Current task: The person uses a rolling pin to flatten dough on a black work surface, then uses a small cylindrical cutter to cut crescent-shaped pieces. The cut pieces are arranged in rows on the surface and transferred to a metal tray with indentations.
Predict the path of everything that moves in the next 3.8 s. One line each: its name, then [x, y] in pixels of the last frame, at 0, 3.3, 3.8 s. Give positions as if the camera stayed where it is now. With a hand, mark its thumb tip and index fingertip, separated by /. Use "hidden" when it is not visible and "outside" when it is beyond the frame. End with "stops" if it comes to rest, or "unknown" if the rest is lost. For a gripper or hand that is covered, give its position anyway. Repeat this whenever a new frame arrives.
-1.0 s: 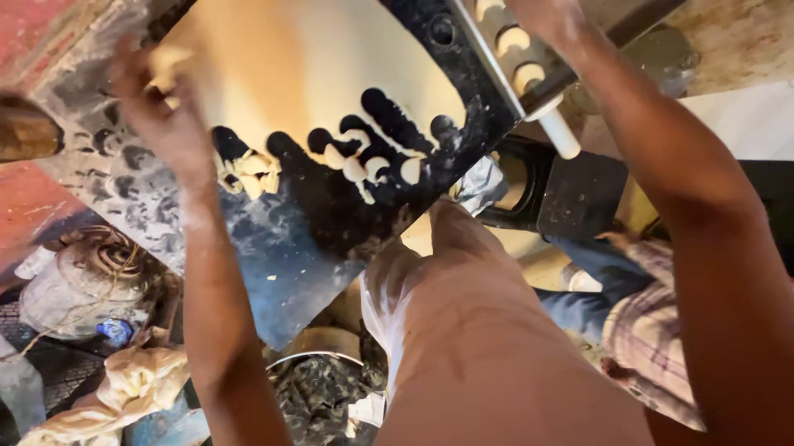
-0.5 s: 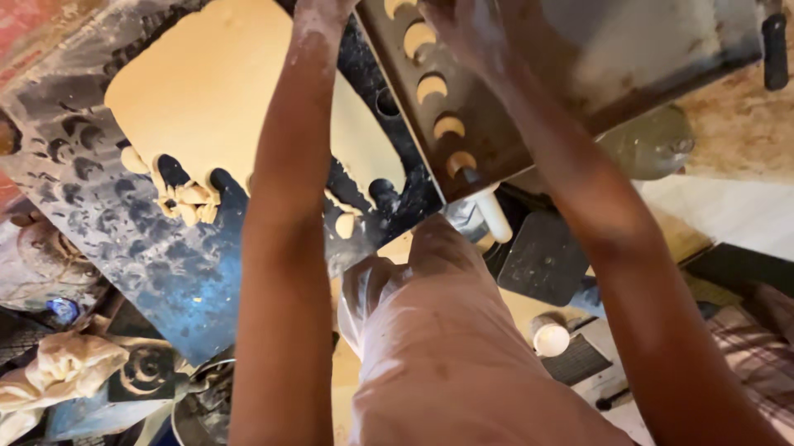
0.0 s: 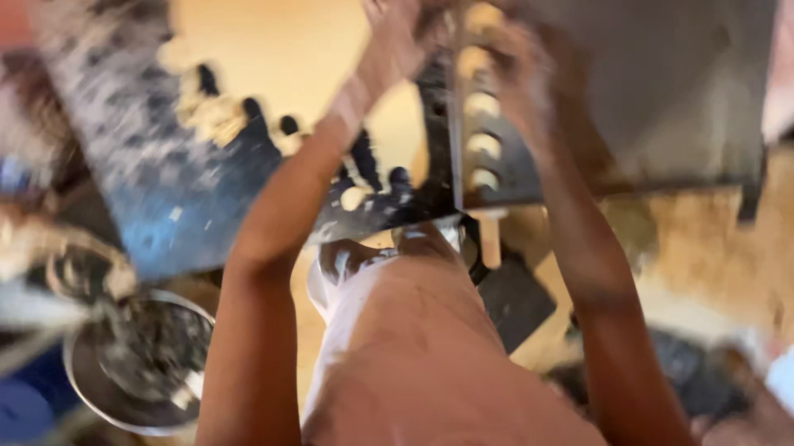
left hand: [419, 57]/[419, 40] [321, 107]/[293, 83] [347, 150]/[322, 126]
right hand: [488, 55]/[493, 30] outside [523, 22]/outside

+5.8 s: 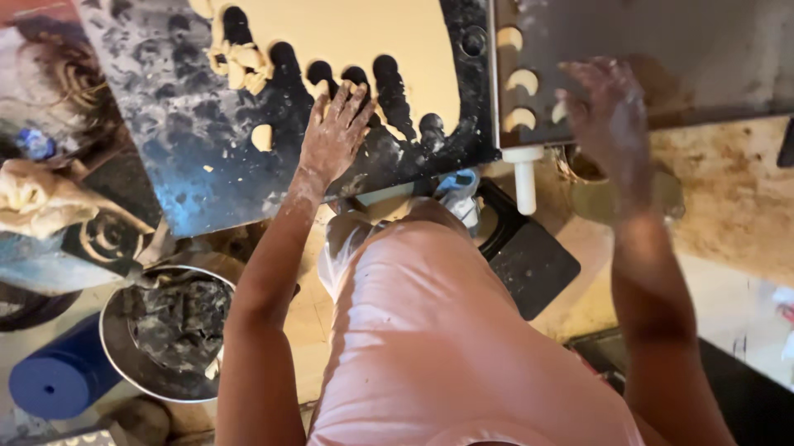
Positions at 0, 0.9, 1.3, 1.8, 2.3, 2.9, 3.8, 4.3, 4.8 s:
small cylindrical metal cutter: [473, 42] [473, 42] [473, 42] [530, 66] [454, 102] [435, 109] [449, 107] [448, 95] [444, 103]
crescent dough piece: [560, 111] [610, 109] stops
crescent dough piece: hidden hidden hidden hidden hidden hidden [360, 139] [360, 127] [237, 104]
left hand: [367, 130]/[373, 100] [354, 156]/[351, 132] [453, 157]/[460, 130] unknown
right hand: [546, 106]/[550, 81] [505, 69]/[522, 43] [525, 84]/[527, 58] [521, 99]/[518, 89] [463, 136]/[448, 117] [443, 134]/[434, 122] [461, 132]/[456, 126] [470, 120]/[463, 102] [452, 117]/[444, 116]

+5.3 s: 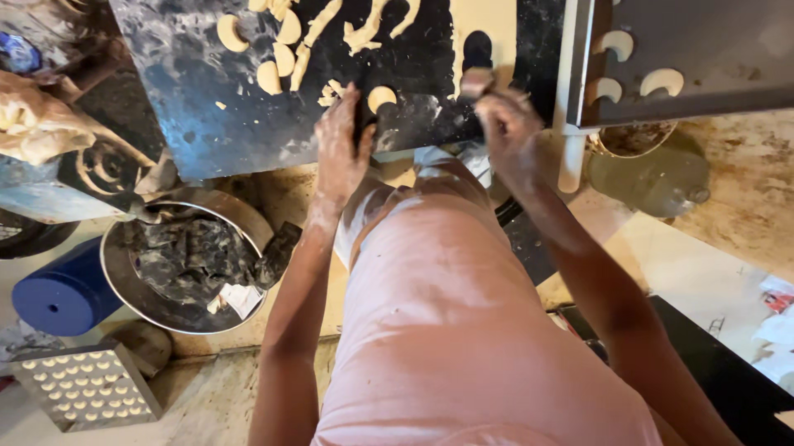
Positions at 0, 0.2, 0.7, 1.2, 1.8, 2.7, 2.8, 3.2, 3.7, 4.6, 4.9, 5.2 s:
small cylindrical metal cutter: [478, 83] [493, 44] [467, 29] [434, 95] [482, 18] [425, 105] [450, 98] outside outside [508, 74] [520, 95] [520, 95]
crescent dough piece: [382, 97] [382, 94] [368, 84] [395, 85] [395, 85] [395, 85] [395, 85] [395, 85] [395, 85] [423, 49] [430, 48] [515, 35]
crescent dough piece: hidden hidden hidden hidden hidden hidden [428, 97] [428, 97] [428, 97] [428, 97] [428, 97] [483, 104]
left hand: [368, 125]/[346, 86] [378, 106]/[368, 57] [366, 104]/[342, 54] [373, 124]/[344, 83] [396, 127]/[404, 82] [401, 134]/[391, 89] [407, 134]/[391, 82] [404, 114]/[406, 60] [409, 110]/[394, 59] [419, 75]/[404, 6] [410, 67]/[388, 12] [441, 61]/outside
right hand: [484, 102]/[478, 100] [521, 83]/[504, 68] [482, 60]/[468, 46] [446, 110]/[443, 108] [493, 47]/[483, 34] [452, 121]/[448, 116] [465, 114]/[458, 113] [494, 19]/[485, 12] [486, 12]/[479, 4] [505, 93]/[504, 87] [460, 118]/[464, 96] [470, 99]/[466, 66]

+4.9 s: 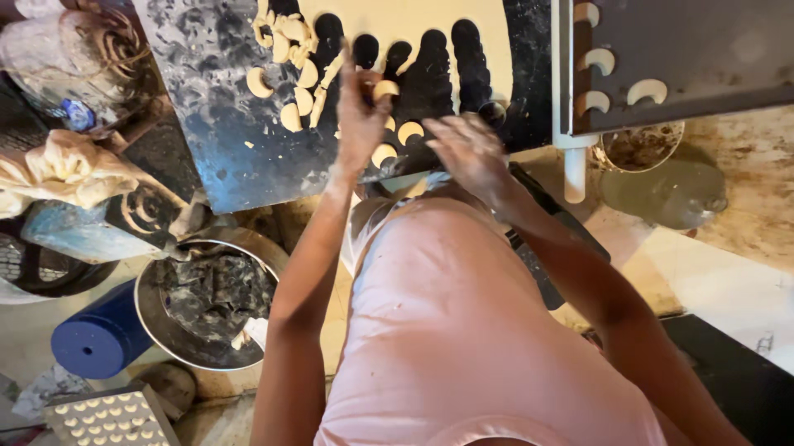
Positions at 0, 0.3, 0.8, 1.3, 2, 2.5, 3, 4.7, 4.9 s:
crescent dough piece: [386, 88] [452, 68] outside hidden hidden hidden hidden hidden hidden
crescent dough piece: [383, 154] [383, 154] [383, 154] [383, 154] [435, 86] [481, 26] hidden hidden hidden
crescent dough piece: [409, 130] [455, 126] [674, 14] [664, 80] stops
left hand: [383, 101]/[354, 57] [407, 94]/[366, 26] outside [346, 117]/[330, 84] [409, 135]/[408, 84] [507, 29]/outside outside unknown
right hand: [436, 141]/[436, 120] [445, 121]/[436, 92] [658, 24]/outside [452, 154]/[447, 131] [598, 43]/[604, 18] unknown

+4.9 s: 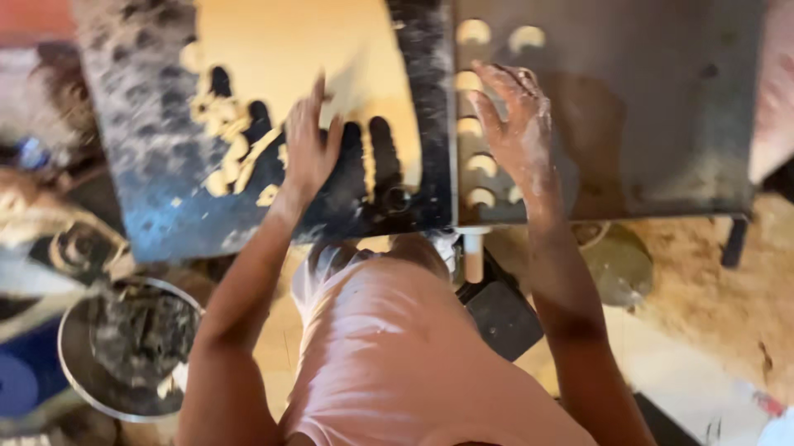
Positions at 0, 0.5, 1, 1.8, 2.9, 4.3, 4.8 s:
white rolling pin: [473, 238] [473, 238] [473, 238] [473, 238] [473, 238] [391, 149] [374, 124]
large metal baking tray: [608, 87] [608, 87] [608, 87] [608, 87] [621, 127] [682, 147] [682, 147]
bunch of dough scraps: [226, 126] [226, 126] [269, 145] [235, 96] [240, 128] stops
left hand: [338, 118]/[313, 76] [254, 199]/[214, 167] [284, 204]/[264, 163] [262, 133]/[254, 102] [573, 151]/[554, 112] [266, 45]/[262, 36] unknown
right hand: [471, 104]/[476, 81] [293, 198]/[291, 152] [291, 182]/[293, 150] [326, 189]/[325, 173] [638, 211]/[661, 204] [506, 288]/[512, 273] unknown

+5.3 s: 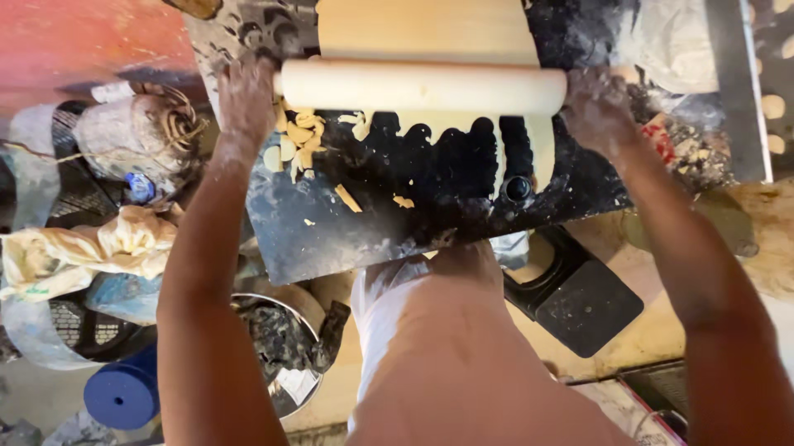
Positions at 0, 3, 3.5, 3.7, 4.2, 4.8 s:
small cylindrical metal cutter: [517, 188] [517, 188] [526, 201] [530, 207] [466, 189] [378, 196]
white rolling pin: [422, 88] [686, 112] [605, 158] stops
left hand: [261, 92]/[260, 61] [665, 63]/[697, 32] [351, 204]/[330, 179] [352, 209]/[331, 184] [376, 216]/[370, 194] [376, 225]/[361, 191]
right hand: [548, 105]/[542, 90] [643, 217]/[655, 215] [504, 233]/[522, 210] [507, 223]/[515, 209] [462, 211]/[461, 203] [370, 231]/[368, 217]

